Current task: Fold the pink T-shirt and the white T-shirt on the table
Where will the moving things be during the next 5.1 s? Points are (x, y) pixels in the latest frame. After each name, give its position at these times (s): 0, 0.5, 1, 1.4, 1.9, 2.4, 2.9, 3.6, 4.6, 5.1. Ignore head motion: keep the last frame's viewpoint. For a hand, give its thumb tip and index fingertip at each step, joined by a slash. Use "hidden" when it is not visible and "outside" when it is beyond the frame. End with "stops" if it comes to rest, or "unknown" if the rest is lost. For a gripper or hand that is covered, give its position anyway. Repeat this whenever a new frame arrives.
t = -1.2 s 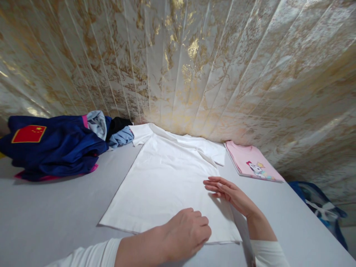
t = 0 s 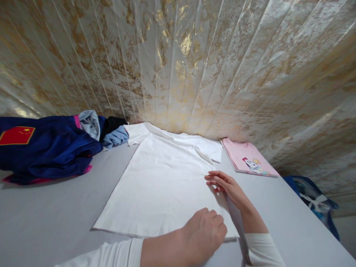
white T-shirt: (168, 175) (168, 175) (171, 178) (175, 179) (173, 181) (174, 181) (173, 181) (174, 182) (173, 184) (175, 180)
left hand: (218, 232)/(219, 236) (223, 247)/(218, 243) (157, 190)/(164, 177) (149, 205)/(159, 186) (130, 252)/(133, 246) (134, 247)/(135, 247) (136, 243)/(138, 251) (130, 258)/(130, 265) (106, 252)/(104, 261) (131, 236)/(148, 212)
right hand: (215, 176)/(210, 174) (205, 179)/(201, 172) (208, 201)/(209, 186) (166, 225)/(167, 195) (163, 229)/(159, 204) (157, 253)/(154, 245) (156, 245)/(153, 251) (149, 257)/(152, 262) outside/(135, 235) (141, 186)/(133, 177)

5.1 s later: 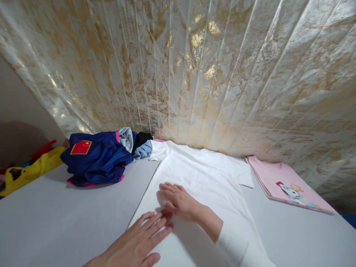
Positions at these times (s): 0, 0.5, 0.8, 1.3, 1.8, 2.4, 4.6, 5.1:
white T-shirt: (199, 199) (194, 192) (194, 190) (195, 192) (193, 195) (192, 191) (191, 183) (192, 183)
left hand: (157, 253)/(173, 229) (163, 236)/(177, 222) (160, 229)/(175, 224) (191, 244)/(211, 236) (191, 241)/(202, 216) (182, 184)/(186, 172) (179, 190)/(188, 177) (177, 165)/(180, 156)
right hand: (166, 200)/(159, 190) (160, 177)/(160, 165) (162, 169)/(162, 157) (199, 202)/(193, 188) (209, 210)/(206, 190) (216, 177)/(215, 168) unknown

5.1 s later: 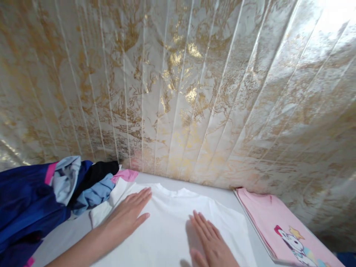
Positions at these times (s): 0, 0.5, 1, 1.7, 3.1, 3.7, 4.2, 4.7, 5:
white T-shirt: (170, 248) (168, 244) (167, 243) (168, 248) (165, 247) (162, 250) (167, 254) outside outside
left hand: (148, 216)/(155, 197) (151, 200)/(156, 186) (146, 181)/(146, 182) (146, 179)/(144, 181) (168, 207)/(171, 197) (161, 197)/(163, 183) (164, 227)/(167, 205) (142, 235)/(147, 211) outside/(161, 241)
right hand: (189, 250)/(188, 221) (195, 207)/(193, 194) (205, 192)/(204, 194) (210, 192)/(211, 196) (197, 197)/(194, 192) (187, 202)/(189, 188) (172, 231)/(175, 209) (206, 230)/(213, 213) (168, 266)/(175, 234)

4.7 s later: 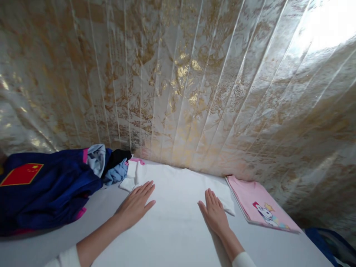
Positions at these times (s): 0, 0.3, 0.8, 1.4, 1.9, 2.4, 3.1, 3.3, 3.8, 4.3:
white T-shirt: (170, 224) (173, 228) (174, 234) (176, 237) (175, 243) (176, 243) (173, 251) (173, 253) (173, 252) (173, 255)
left hand: (154, 202)/(156, 187) (163, 224)/(168, 205) (146, 215)/(150, 197) (143, 251)/(152, 224) outside/(147, 257) outside outside outside outside outside
right hand: (201, 203)/(207, 192) (173, 221)/(178, 204) (208, 226)/(212, 210) (184, 254)/(190, 229) outside/(178, 255) outside/(222, 256) outside outside outside outside

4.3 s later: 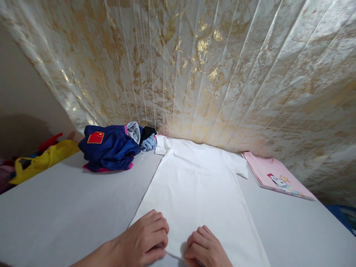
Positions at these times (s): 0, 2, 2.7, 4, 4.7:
white T-shirt: (196, 189) (196, 191) (195, 182) (194, 177) (191, 181)
left hand: (166, 249)/(164, 250) (179, 226)/(194, 218) (175, 163)/(174, 154) (191, 156)/(192, 149) (166, 149)/(166, 143)
right hand: (184, 251)/(188, 260) (216, 184)/(222, 175) (219, 171)/(224, 164) (198, 157)/(199, 151) (202, 162)/(206, 155)

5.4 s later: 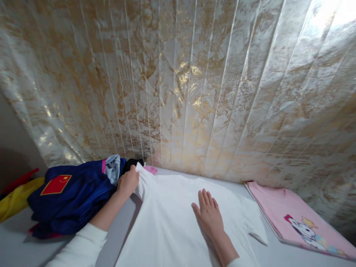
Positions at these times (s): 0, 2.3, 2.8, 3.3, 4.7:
white T-shirt: (186, 239) (188, 228) (196, 234) (196, 239) (199, 235)

